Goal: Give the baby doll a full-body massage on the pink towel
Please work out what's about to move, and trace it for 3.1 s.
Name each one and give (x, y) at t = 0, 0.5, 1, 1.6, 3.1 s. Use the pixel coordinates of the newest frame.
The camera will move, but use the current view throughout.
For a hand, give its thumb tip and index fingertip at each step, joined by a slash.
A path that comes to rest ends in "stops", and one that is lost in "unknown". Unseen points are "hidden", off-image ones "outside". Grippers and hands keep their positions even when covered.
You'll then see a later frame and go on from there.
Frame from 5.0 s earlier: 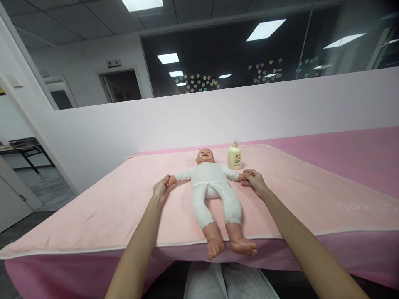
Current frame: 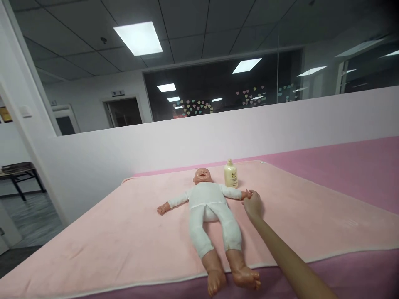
right hand: (247, 198)/(248, 191) (247, 196)/(250, 193) (242, 200)/(239, 196) (226, 200)/(226, 205) (226, 201)/(223, 205)

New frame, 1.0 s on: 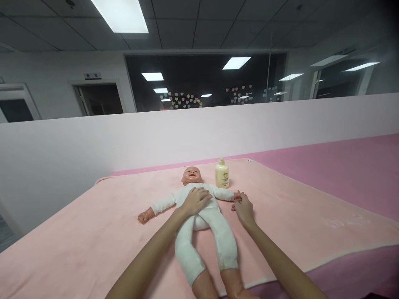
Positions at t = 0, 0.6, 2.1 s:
left hand: (211, 195)/(214, 198) (217, 207)/(220, 211) (218, 206)/(221, 214)
right hand: (236, 202)/(233, 198) (219, 202)/(219, 208) (219, 203)/(216, 208)

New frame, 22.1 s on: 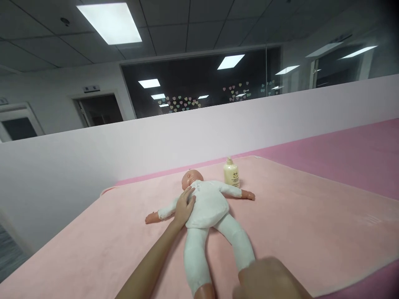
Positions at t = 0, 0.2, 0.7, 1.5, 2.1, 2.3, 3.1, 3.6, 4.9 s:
left hand: (194, 196)/(195, 189) (193, 198)/(193, 190) (192, 202)/(186, 190) (190, 206)/(193, 196) (188, 204)/(189, 194) (188, 204)/(187, 194) (189, 206)/(190, 196) stops
right hand: (234, 296)/(233, 296) (208, 201)/(210, 209) (222, 194)/(218, 193) (223, 195)/(218, 195) stops

